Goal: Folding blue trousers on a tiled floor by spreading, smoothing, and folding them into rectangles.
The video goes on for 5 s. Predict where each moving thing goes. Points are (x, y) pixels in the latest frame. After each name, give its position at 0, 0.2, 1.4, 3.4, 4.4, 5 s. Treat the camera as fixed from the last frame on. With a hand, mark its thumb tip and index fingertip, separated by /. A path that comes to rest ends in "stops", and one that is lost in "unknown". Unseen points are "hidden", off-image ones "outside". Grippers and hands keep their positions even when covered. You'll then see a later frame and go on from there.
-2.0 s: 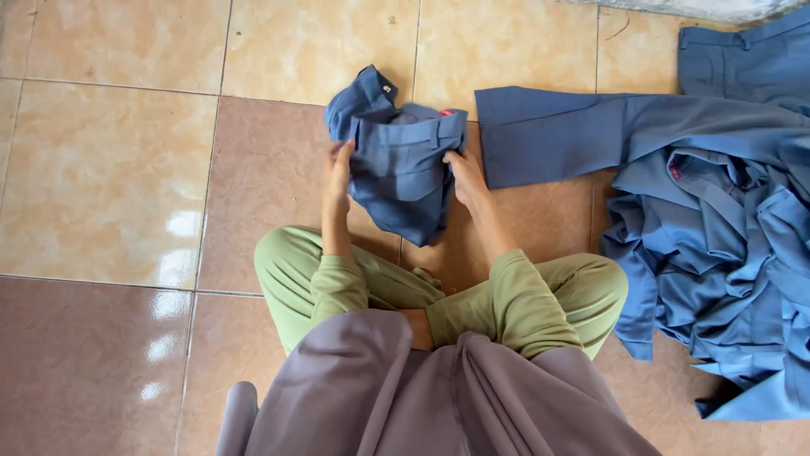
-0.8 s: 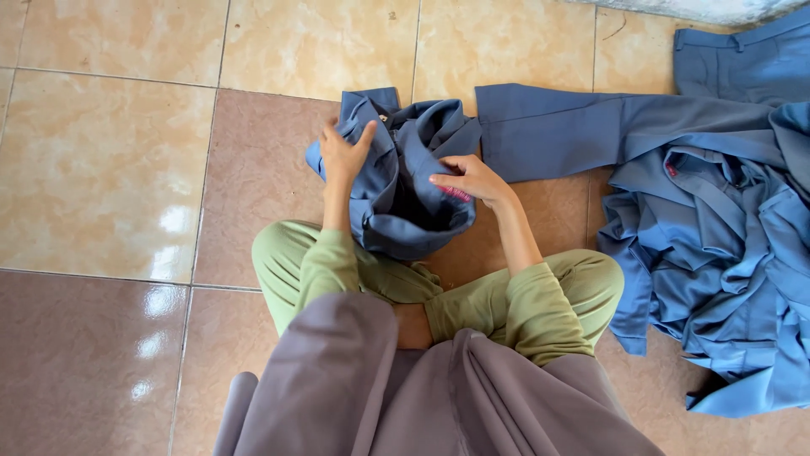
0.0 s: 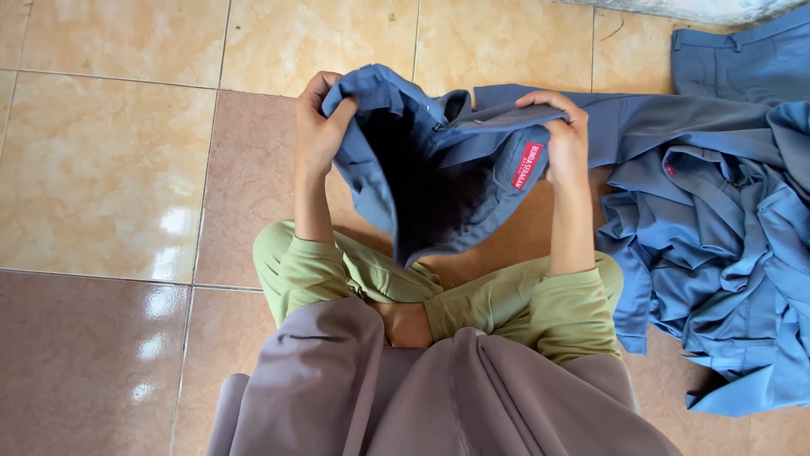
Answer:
blue trousers: (433, 165) (425, 161) (406, 175) (448, 29) (435, 135) (403, 123)
left hand: (351, 101)/(350, 96) (349, 117)/(356, 100) (394, 153)/(426, 136) unknown
right hand: (536, 123)/(521, 103) (553, 126)/(523, 104) (462, 174)/(439, 118) (610, 79)/(623, 85) (428, 189)/(430, 180) (483, 160)/(482, 157)

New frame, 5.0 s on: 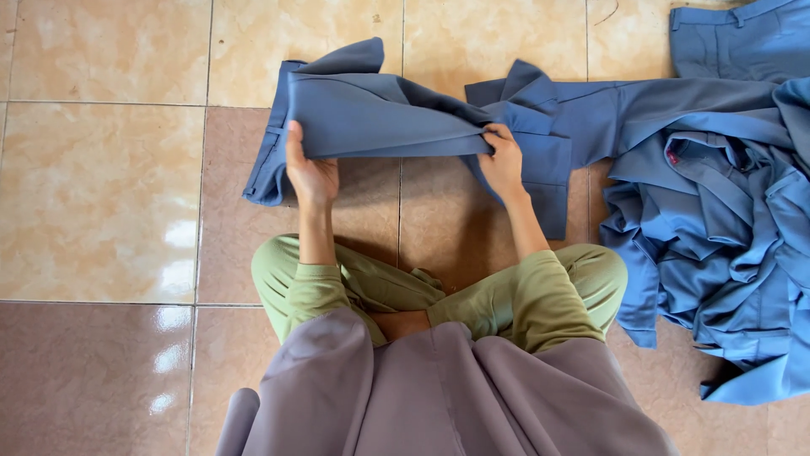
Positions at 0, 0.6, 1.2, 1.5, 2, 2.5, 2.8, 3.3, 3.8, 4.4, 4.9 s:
blue trousers: (392, 120) (378, 129) (394, 138) (379, 143) (358, 151) (351, 153) (346, 157) (345, 155) (330, 156) (366, 162) (371, 166)
blue trousers: (620, 119) (620, 119) (620, 119) (620, 119) (620, 119) (620, 119) (630, 101) (635, 108) (613, 119) (784, 145) (754, 175)
left hand: (288, 127)/(304, 113) (261, 123)/(280, 109) (244, 144)/(254, 142) (204, 172)/(217, 162) (312, 176)/(272, 189) (393, 182)/(390, 178) (377, 186)/(376, 188) (459, 214)/(439, 172) (443, 174)/(433, 160) (501, 156)/(494, 152) (506, 174)/(492, 174)
right hand: (478, 151)/(476, 148) (458, 181)/(464, 170) (453, 212)/(452, 198) (466, 184)/(468, 177) (480, 183)/(488, 165) (485, 182)/(507, 165) (473, 178)/(481, 165) (506, 147)/(499, 148) (511, 167)/(515, 166) (679, 186)/(667, 144) (538, 144)/(523, 146)

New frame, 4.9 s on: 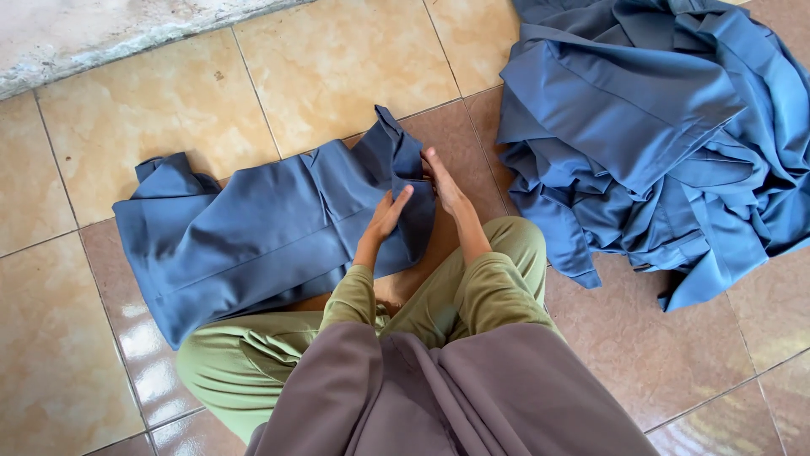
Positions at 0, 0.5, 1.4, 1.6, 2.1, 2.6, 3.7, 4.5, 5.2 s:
blue trousers: (278, 228) (281, 229) (280, 230) (275, 233) (282, 236) (280, 244) (292, 198) (253, 204) (226, 220)
left hand: (411, 186)/(404, 186) (391, 186)/(393, 186) (365, 161)/(357, 156) (332, 154)/(328, 142) (423, 190)/(405, 154) (415, 183)/(404, 177) (325, 257)/(294, 235) (234, 247)/(203, 240) (254, 270)/(227, 244)
right hand: (427, 149)/(421, 150) (420, 184)/(409, 165) (416, 180)/(427, 190) (445, 156)/(448, 171) (420, 146)/(414, 154) (396, 156)/(388, 147) (430, 102)/(432, 92) (396, 140)/(399, 135) (388, 188)/(402, 170)

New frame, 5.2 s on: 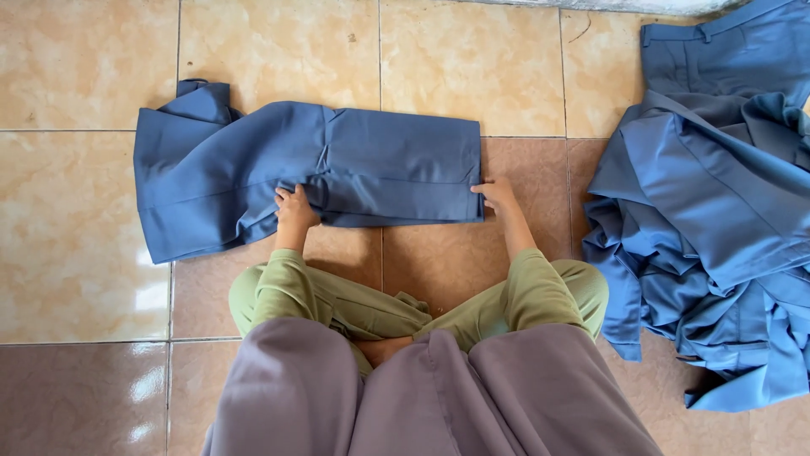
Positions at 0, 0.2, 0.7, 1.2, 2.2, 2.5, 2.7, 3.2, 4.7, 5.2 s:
blue trousers: (308, 165) (314, 169) (344, 182) (346, 182) (342, 185) (338, 184) (340, 184) (341, 183) (335, 185) (327, 178)
left hand: (311, 219)/(297, 187) (302, 206)/(307, 204) (354, 234)/(356, 231) (370, 243)/(365, 238) (388, 211)/(374, 183) (389, 208)/(373, 179) (389, 209)/(373, 179) (389, 211)/(374, 181) (432, 204)/(417, 188) (420, 192)/(417, 186)
right hand: (466, 189)/(483, 177) (486, 187)/(496, 181) (535, 190)/(544, 188) (533, 211)/(547, 202) (391, 210)/(393, 183) (498, 182)/(513, 160) (513, 184)/(530, 166) (389, 209)/(392, 183) (490, 196)/(503, 191) (443, 203)/(451, 197)

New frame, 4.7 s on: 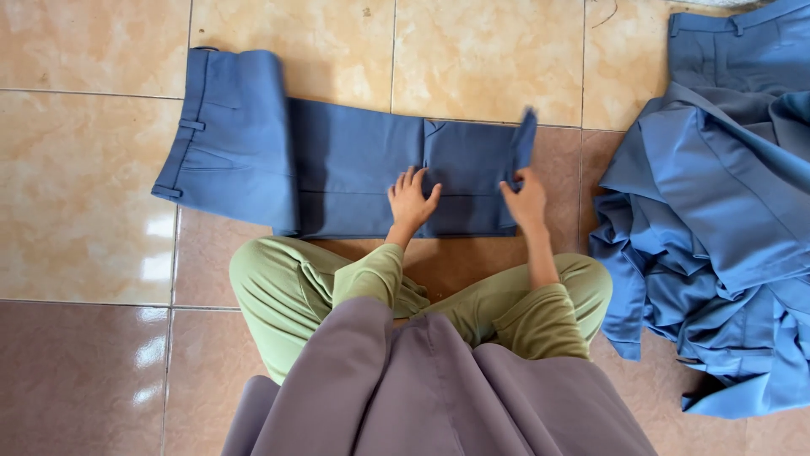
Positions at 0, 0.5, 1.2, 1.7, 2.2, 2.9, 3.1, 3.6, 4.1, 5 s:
blue trousers: (344, 165) (336, 156) (314, 157) (341, 163) (363, 157) (341, 155) (341, 155) (384, 162) (379, 163) (379, 166)
left hand: (442, 188)/(428, 172) (430, 175)/(427, 170) (369, 178)/(359, 168) (419, 201)/(419, 171) (434, 197)/(443, 169) (341, 186)/(346, 161) (346, 191)/(349, 164) (393, 200)/(394, 169) (401, 205)/(402, 171) (405, 207)/(401, 176)
right hand: (502, 184)/(515, 178) (454, 189)/(462, 182) (453, 186)/(465, 185) (511, 183)/(520, 184) (541, 189)/(542, 192) (490, 184)/(505, 178) (493, 184)/(504, 183) (535, 191)/(551, 190) (410, 199)/(415, 174) (406, 197)/(405, 173)

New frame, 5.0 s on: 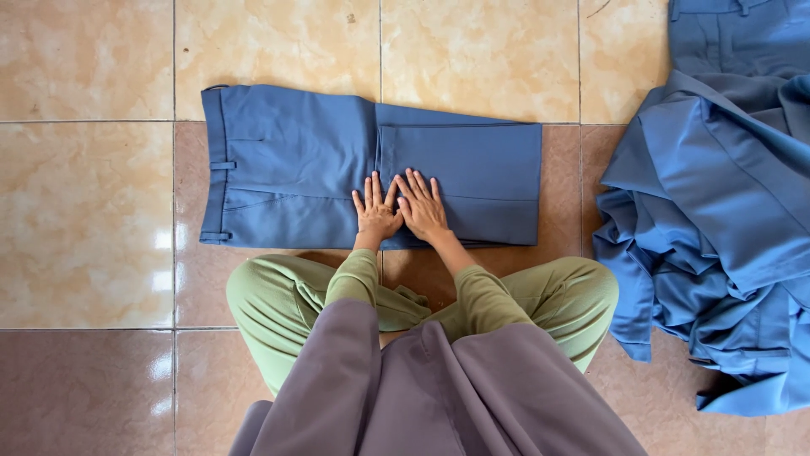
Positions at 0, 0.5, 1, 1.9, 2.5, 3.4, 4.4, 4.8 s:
blue trousers: (371, 171) (371, 173) (371, 167) (369, 171) (357, 165) (420, 164) (406, 169) (401, 170)
left hand: (401, 211)/(394, 180) (403, 212)/(397, 178) (404, 209)/(398, 174) (434, 160)/(436, 165) (349, 177)/(348, 173) (396, 185)/(386, 179) (371, 188)/(340, 162) (395, 199)/(375, 171)
right hand: (400, 201)/(397, 176) (494, 178)/(517, 158) (526, 191)/(542, 191) (487, 158)/(493, 148) (449, 180)/(468, 172) (504, 179)/(514, 179) (442, 190)/(461, 162) (393, 198)/(397, 169)

